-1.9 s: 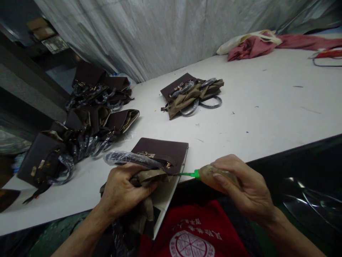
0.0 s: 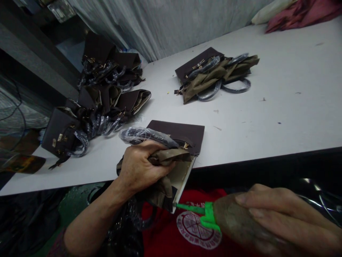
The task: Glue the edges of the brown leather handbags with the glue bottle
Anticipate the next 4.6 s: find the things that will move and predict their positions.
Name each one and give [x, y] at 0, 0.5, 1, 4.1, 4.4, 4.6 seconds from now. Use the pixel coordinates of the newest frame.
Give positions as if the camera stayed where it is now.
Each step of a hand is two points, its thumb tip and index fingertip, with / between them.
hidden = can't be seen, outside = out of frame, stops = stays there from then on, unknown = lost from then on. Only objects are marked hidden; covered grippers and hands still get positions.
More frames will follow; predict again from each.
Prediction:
glue bottle with green nozzle: [240, 220] [239, 229] [242, 199] [248, 141] [201, 116] [183, 105]
brown leather handbag with olive lining: [167, 161] [168, 162] [168, 159] [168, 40] stops
brown leather handbag with olive lining: [131, 104] [131, 104] [131, 104] [149, 100] [154, 114] [151, 118]
left hand: [172, 161]/[169, 154] [171, 161]/[168, 155] [169, 158]/[167, 155] [127, 105]/[133, 102] [138, 97]/[149, 92] [139, 100]/[153, 92]
right hand: [253, 236]/[244, 213] [255, 238]/[251, 222] [248, 205]/[247, 192] [265, 125]/[245, 122] [200, 98]/[193, 100] [178, 88]/[177, 93]

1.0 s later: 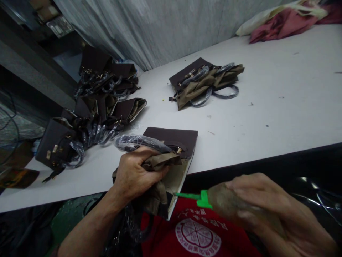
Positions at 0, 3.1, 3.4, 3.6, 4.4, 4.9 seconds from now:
glue bottle with green nozzle: [234, 203] [237, 146] [189, 127] [173, 117] [193, 136] [202, 132]
brown leather handbag with olive lining: [162, 167] [147, 36] stops
brown leather handbag with olive lining: [128, 111] [142, 109] [146, 124] [143, 128] [149, 121] [167, 114]
left hand: [164, 166]/[162, 163] [123, 116]/[128, 113] [132, 109]/[143, 104] [133, 112]/[146, 104] [139, 115]/[140, 101] [152, 98]/[156, 77]
right hand: [241, 209]/[237, 196] [249, 131]/[233, 128] [187, 111]/[181, 112] [167, 103]/[167, 105] [185, 128]/[181, 127] [199, 124]/[193, 122]

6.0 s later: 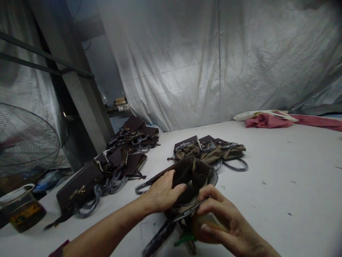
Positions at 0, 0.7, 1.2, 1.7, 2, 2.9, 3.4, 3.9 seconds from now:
glue bottle with green nozzle: [206, 227] [196, 249] [222, 244] [222, 246] [229, 230] [242, 220] [241, 222] [226, 235]
brown leather handbag with olive lining: [184, 189] [178, 202] [163, 176] [183, 197] [192, 193] [199, 202] [196, 198] [187, 193]
right hand: [203, 226]/[198, 219] outside/[188, 247] [233, 229]/[221, 217] [218, 227]/[205, 213] [224, 211]/[214, 193] [241, 202]/[230, 196] [239, 205]/[229, 201] [225, 215]/[214, 212]

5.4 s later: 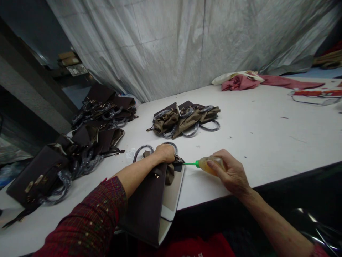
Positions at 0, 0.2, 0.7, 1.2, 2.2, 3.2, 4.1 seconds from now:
glue bottle with green nozzle: [211, 166] [210, 169] [210, 179] [209, 181] [207, 201] [207, 208] [205, 184]
brown leather handbag with olive lining: [152, 198] [153, 198] [153, 198] [154, 198] [154, 197] [150, 193] [143, 189]
left hand: [174, 158]/[171, 156] [175, 159]/[171, 156] [176, 158]/[171, 156] [174, 158]/[171, 156] [172, 157]/[171, 155] [166, 151]/[166, 150] [135, 173]/[137, 175]
right hand: [209, 162]/[211, 162] [209, 165]/[208, 164] [206, 174]/[206, 172] [208, 182]/[205, 178] [209, 207]/[205, 199] [205, 201]/[206, 203] [203, 178]/[203, 177]

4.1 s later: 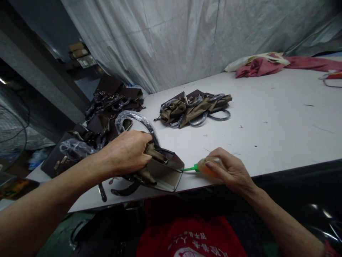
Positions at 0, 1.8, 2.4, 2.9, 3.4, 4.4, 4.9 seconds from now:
glue bottle with green nozzle: [210, 168] [205, 175] [204, 177] [206, 177] [206, 178] [209, 177] [214, 177]
brown leather handbag with olive lining: [151, 167] [141, 191] [146, 193] [147, 192] [148, 193] stops
left hand: [144, 153]/[145, 155] [130, 181]/[141, 177] [139, 192]/[147, 184] [140, 192]/[150, 185] [140, 194]/[148, 187] [139, 198]/[148, 189] [140, 198]/[148, 190]
right hand: [208, 162]/[208, 161] [204, 173]/[203, 172] [203, 172]/[203, 170] [207, 176]/[205, 171] [207, 176]/[205, 172] [207, 171]/[208, 172] [212, 170]/[212, 172]

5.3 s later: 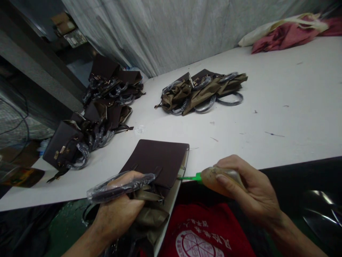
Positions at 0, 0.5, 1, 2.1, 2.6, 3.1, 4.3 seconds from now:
glue bottle with green nozzle: [219, 181] [224, 175] [226, 178] [224, 190] [224, 194] [226, 200] [228, 203]
brown leather handbag with olive lining: [150, 187] [150, 187] [151, 187] [155, 185] [157, 184] [156, 179] [158, 176]
left hand: [139, 193]/[149, 185] [141, 192]/[150, 184] [141, 189]/[149, 182] [148, 190]/[152, 182] [149, 188]/[153, 180] [151, 183]/[155, 171] [157, 180]/[154, 169]
right hand: [220, 174]/[218, 172] [223, 169]/[222, 168] [226, 177]/[225, 170] [223, 183]/[220, 179] [223, 195]/[219, 188] [226, 196]/[223, 193] [228, 203]/[223, 201]

